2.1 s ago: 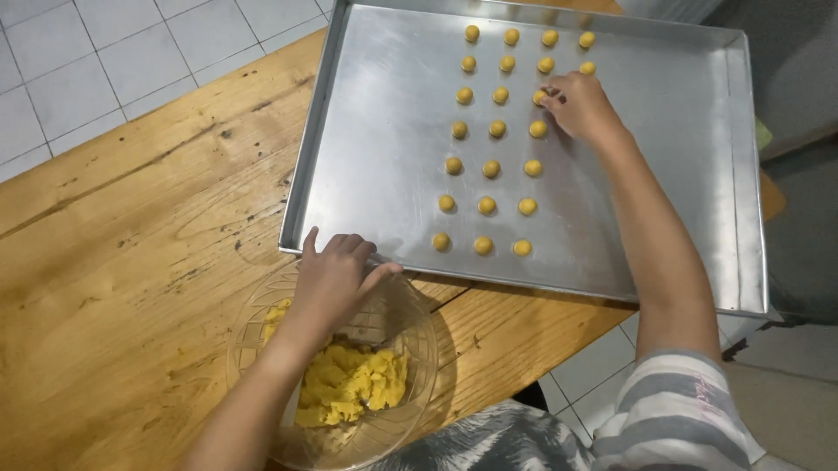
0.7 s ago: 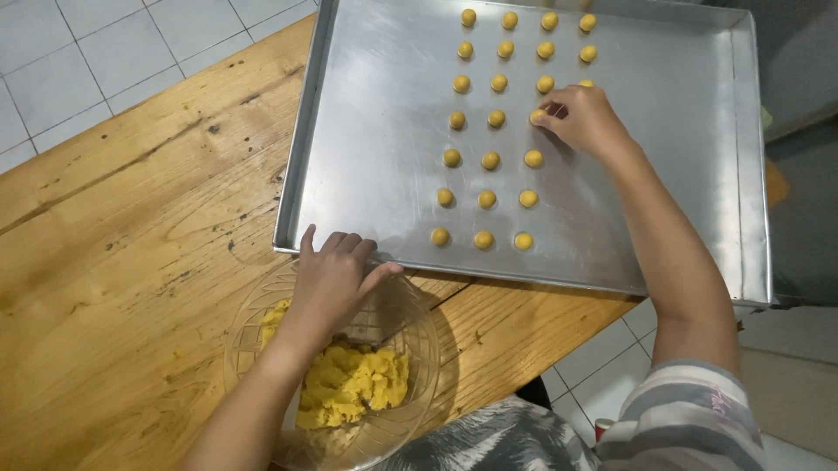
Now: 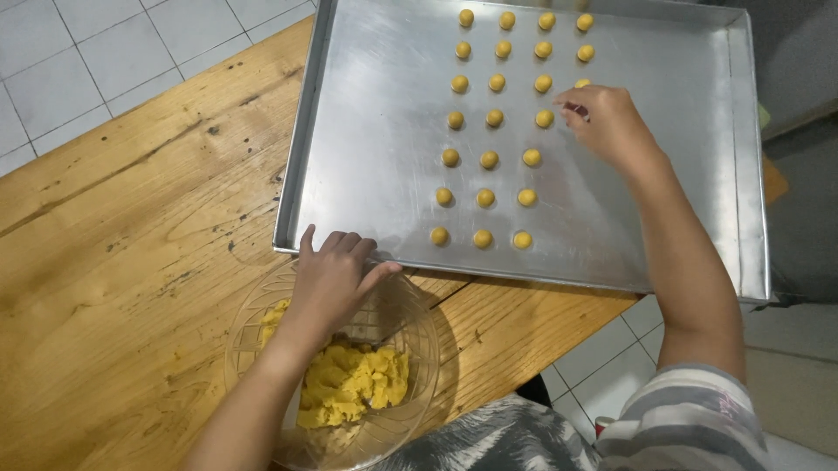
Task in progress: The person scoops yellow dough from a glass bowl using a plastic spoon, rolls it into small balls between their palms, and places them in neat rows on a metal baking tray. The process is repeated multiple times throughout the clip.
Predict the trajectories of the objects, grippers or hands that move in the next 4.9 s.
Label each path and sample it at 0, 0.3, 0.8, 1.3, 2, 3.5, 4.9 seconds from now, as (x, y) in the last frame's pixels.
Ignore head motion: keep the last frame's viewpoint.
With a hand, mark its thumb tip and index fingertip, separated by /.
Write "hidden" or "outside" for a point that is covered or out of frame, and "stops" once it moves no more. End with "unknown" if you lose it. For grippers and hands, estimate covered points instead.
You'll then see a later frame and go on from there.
left hand: (400, 266)/(373, 254) (400, 263)/(374, 251) (401, 264)/(375, 250) (400, 263)/(374, 250) (406, 273)/(375, 240) (405, 275)/(378, 240) (408, 276)/(379, 234)
right hand: (566, 111)/(556, 102) (565, 125)/(558, 113) (565, 131)/(559, 117) (539, 159)/(535, 141) (550, 165)/(546, 136) (533, 259)/(521, 250) (498, 53)/(512, 42)

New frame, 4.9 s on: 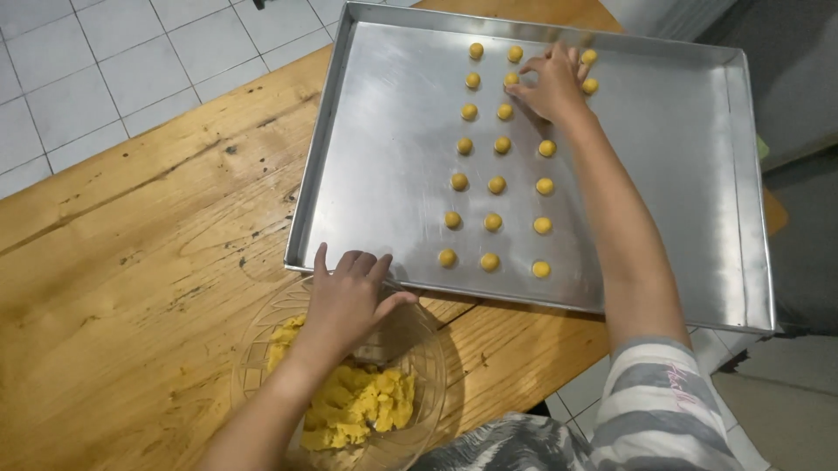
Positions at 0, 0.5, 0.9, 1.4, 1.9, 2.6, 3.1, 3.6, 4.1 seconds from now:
right hand: (506, 86)/(519, 76) (507, 86)/(518, 73) (500, 114)/(503, 107) (504, 115)/(508, 107) (508, 131)/(502, 122) (506, 156)/(502, 133) (498, 193)/(498, 180) (503, 187)/(504, 173) (511, 186)/(507, 175)

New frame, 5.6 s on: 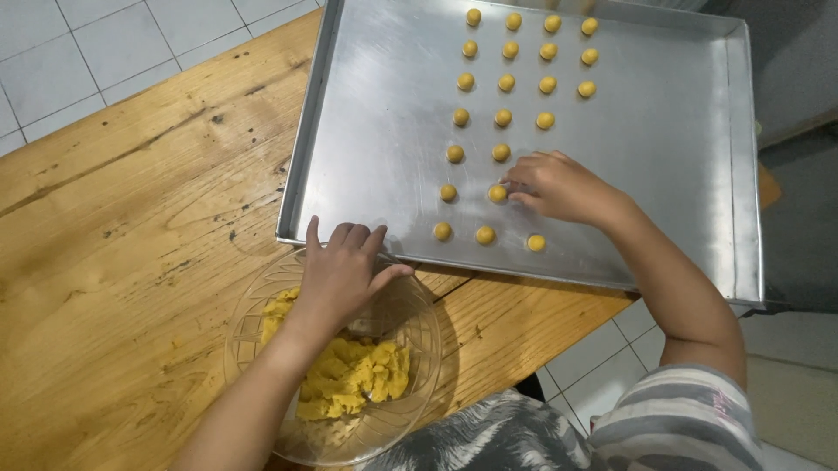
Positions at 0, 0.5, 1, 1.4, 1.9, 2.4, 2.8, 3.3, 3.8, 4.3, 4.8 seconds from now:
right hand: (509, 197)/(505, 184) (508, 195)/(506, 181) (544, 179)/(536, 172) (517, 191)/(512, 182) (499, 200)/(496, 192) (518, 189)/(514, 179) (490, 243)/(482, 236) (503, 208)/(492, 198) (508, 162)/(499, 152) (521, 139)/(512, 120) (510, 125)/(505, 118)

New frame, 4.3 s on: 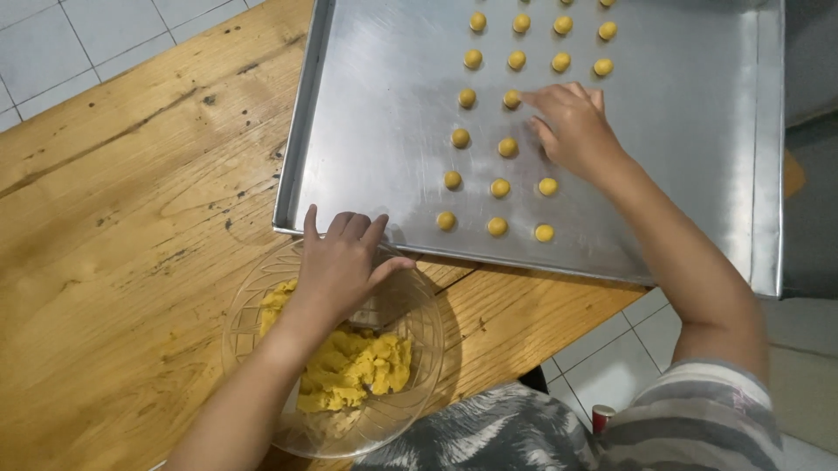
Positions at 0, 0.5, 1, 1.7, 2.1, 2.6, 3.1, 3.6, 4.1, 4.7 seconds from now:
right hand: (530, 123)/(521, 103) (518, 108)/(514, 100) (522, 96)/(518, 65) (528, 66)/(521, 63) (541, 32)/(532, 6) (544, 35)/(524, 24) outside outside (598, 2)/outside (590, 14)/outside

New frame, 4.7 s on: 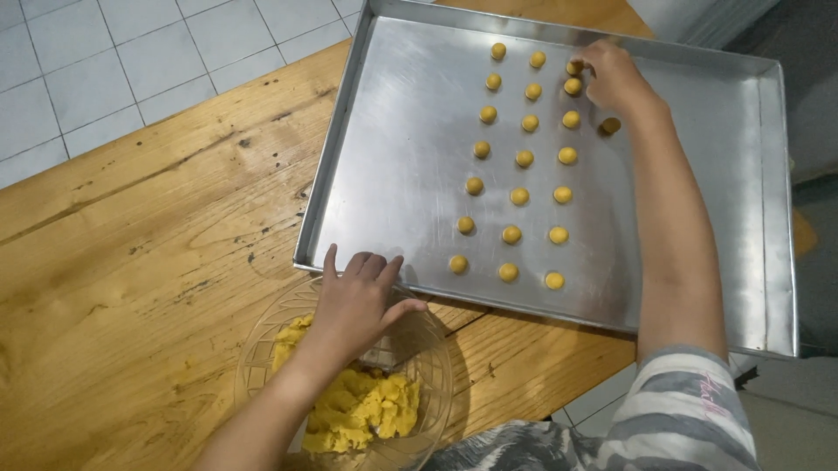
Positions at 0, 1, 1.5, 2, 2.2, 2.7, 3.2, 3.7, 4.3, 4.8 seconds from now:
right hand: (599, 79)/(572, 65) (599, 98)/(570, 99) (596, 101)/(571, 97) (578, 100)/(574, 97) (592, 95)/(575, 86) (576, 123)/(568, 125) (573, 129)/(567, 128) (604, 134)/(587, 121) (577, 159)/(570, 151) (582, 164)/(577, 152)

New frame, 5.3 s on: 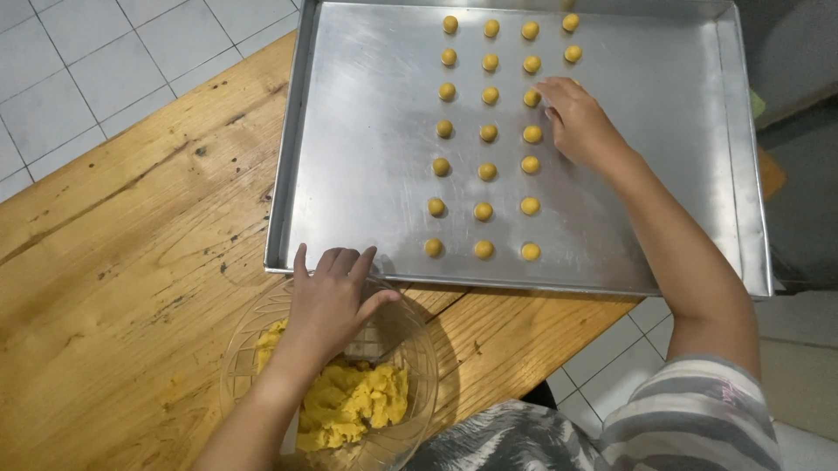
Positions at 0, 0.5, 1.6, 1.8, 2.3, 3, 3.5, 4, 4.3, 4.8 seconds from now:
right hand: (551, 113)/(534, 90) (553, 119)/(532, 100) (537, 172)/(524, 165) (540, 176)/(524, 166) (539, 181)/(524, 164) (532, 216)/(524, 211) (532, 222)/(522, 218) (532, 245)/(519, 243) (534, 254)/(527, 252) (532, 238)/(520, 236)

